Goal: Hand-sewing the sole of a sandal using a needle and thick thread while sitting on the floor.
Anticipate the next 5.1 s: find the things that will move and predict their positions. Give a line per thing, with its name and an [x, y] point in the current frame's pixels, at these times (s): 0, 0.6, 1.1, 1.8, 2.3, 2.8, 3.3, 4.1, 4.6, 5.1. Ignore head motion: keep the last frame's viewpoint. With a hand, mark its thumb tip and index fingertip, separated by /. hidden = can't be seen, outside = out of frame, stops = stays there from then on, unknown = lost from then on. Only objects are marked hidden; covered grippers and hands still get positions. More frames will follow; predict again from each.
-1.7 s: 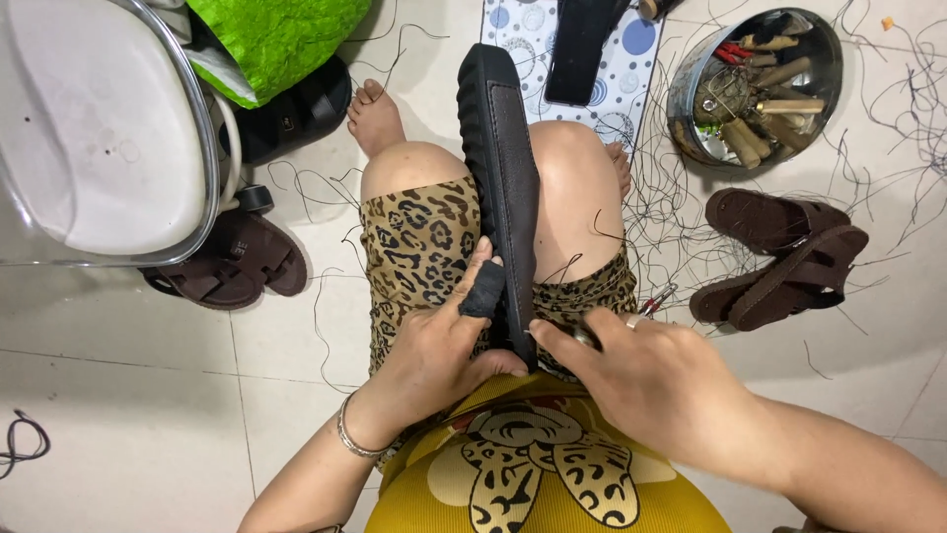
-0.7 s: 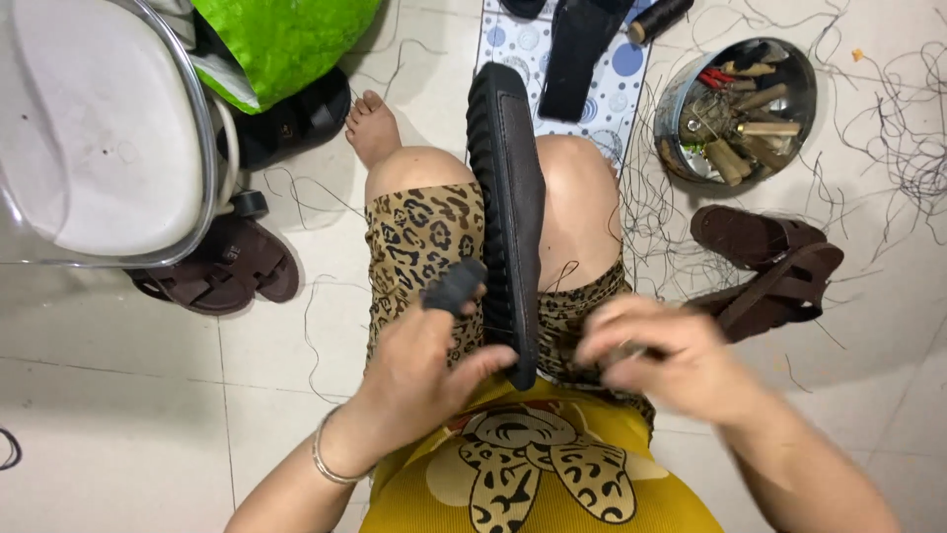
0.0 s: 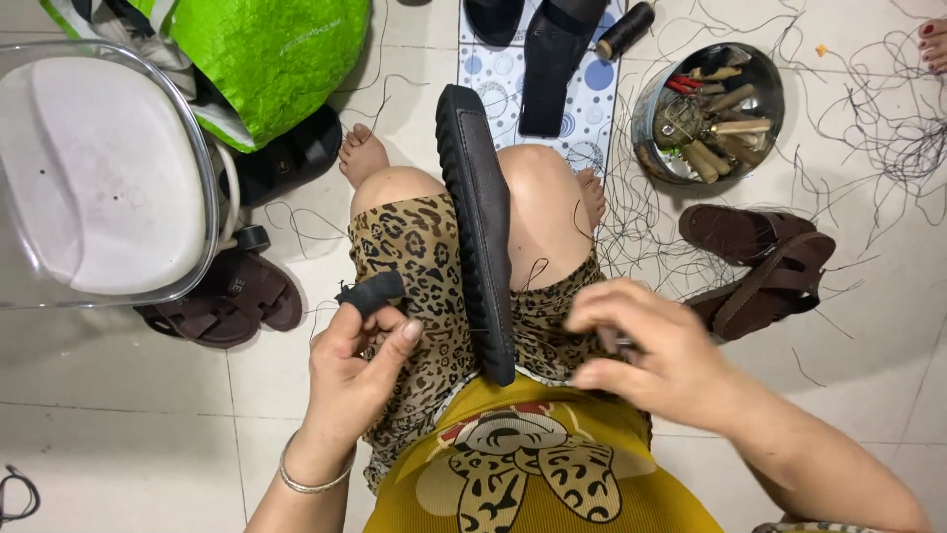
metal sewing awl: [621, 343] [536, 336] [572, 328] [626, 287] [583, 357] [559, 348] [531, 338] [500, 327] [523, 338] [625, 380]
thick dark sewing thread: [533, 275] [528, 277] [519, 281] [545, 284] [529, 306] [518, 304] [523, 324] [543, 292] [499, 339] [545, 358]
left hand: [417, 329]/[403, 292] [430, 334]/[427, 313] [433, 335]/[423, 338] [519, 385]/[472, 291] [380, 295]/[420, 280] [272, 214]/[298, 224] [487, 367]/[462, 271] [504, 364]/[465, 269] [481, 365]/[469, 368] [466, 343]/[457, 317]
right hand: [576, 372]/[570, 331] [541, 304]/[524, 286] [536, 323]/[550, 309] [610, 249]/[593, 276] [551, 358]/[537, 320] [558, 304]/[558, 354] [565, 350]/[527, 328] [516, 333]/[518, 317] [532, 335]/[526, 307] [605, 415]/[616, 421]

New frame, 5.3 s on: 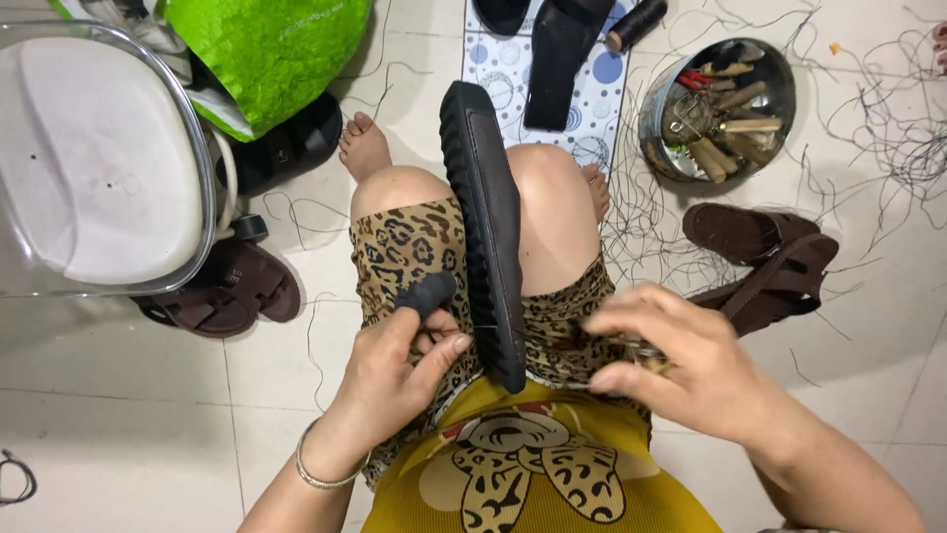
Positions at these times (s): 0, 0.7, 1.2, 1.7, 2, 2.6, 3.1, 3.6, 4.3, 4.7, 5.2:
black sandal with ridged sole: [484, 232] [484, 232] [484, 232] [484, 232] [484, 232] [491, 237] [485, 227] [485, 238] [492, 255] stops
metal sewing awl: [639, 351] [598, 362] hidden hidden hidden [533, 339] [495, 334] [539, 337] [588, 354] [923, 151] [809, 198]
thick dark sewing thread: [482, 329] [541, 338] [574, 306] [541, 279] [523, 294] [529, 290] [529, 290] [508, 336] [543, 347] [498, 336] [542, 329]
left hand: [461, 344]/[447, 332] [433, 327]/[422, 286] [414, 323]/[399, 347] [228, 243]/[284, 272] [255, 231]/[282, 280] [495, 381]/[480, 269] [510, 364]/[483, 280] [495, 369]/[483, 373] [541, 497]/[525, 491] [466, 359]/[448, 382] [278, 227]/[317, 213]
right hand: [595, 378]/[587, 327] [563, 388]/[567, 392] [708, 215]/[711, 212] [548, 372]/[538, 368] [564, 290]/[563, 340] [572, 352]/[533, 333] [520, 334]/[537, 332] [562, 347]/[548, 316] [579, 362]/[546, 356] [884, 119]/[898, 123] [559, 374]/[549, 376]

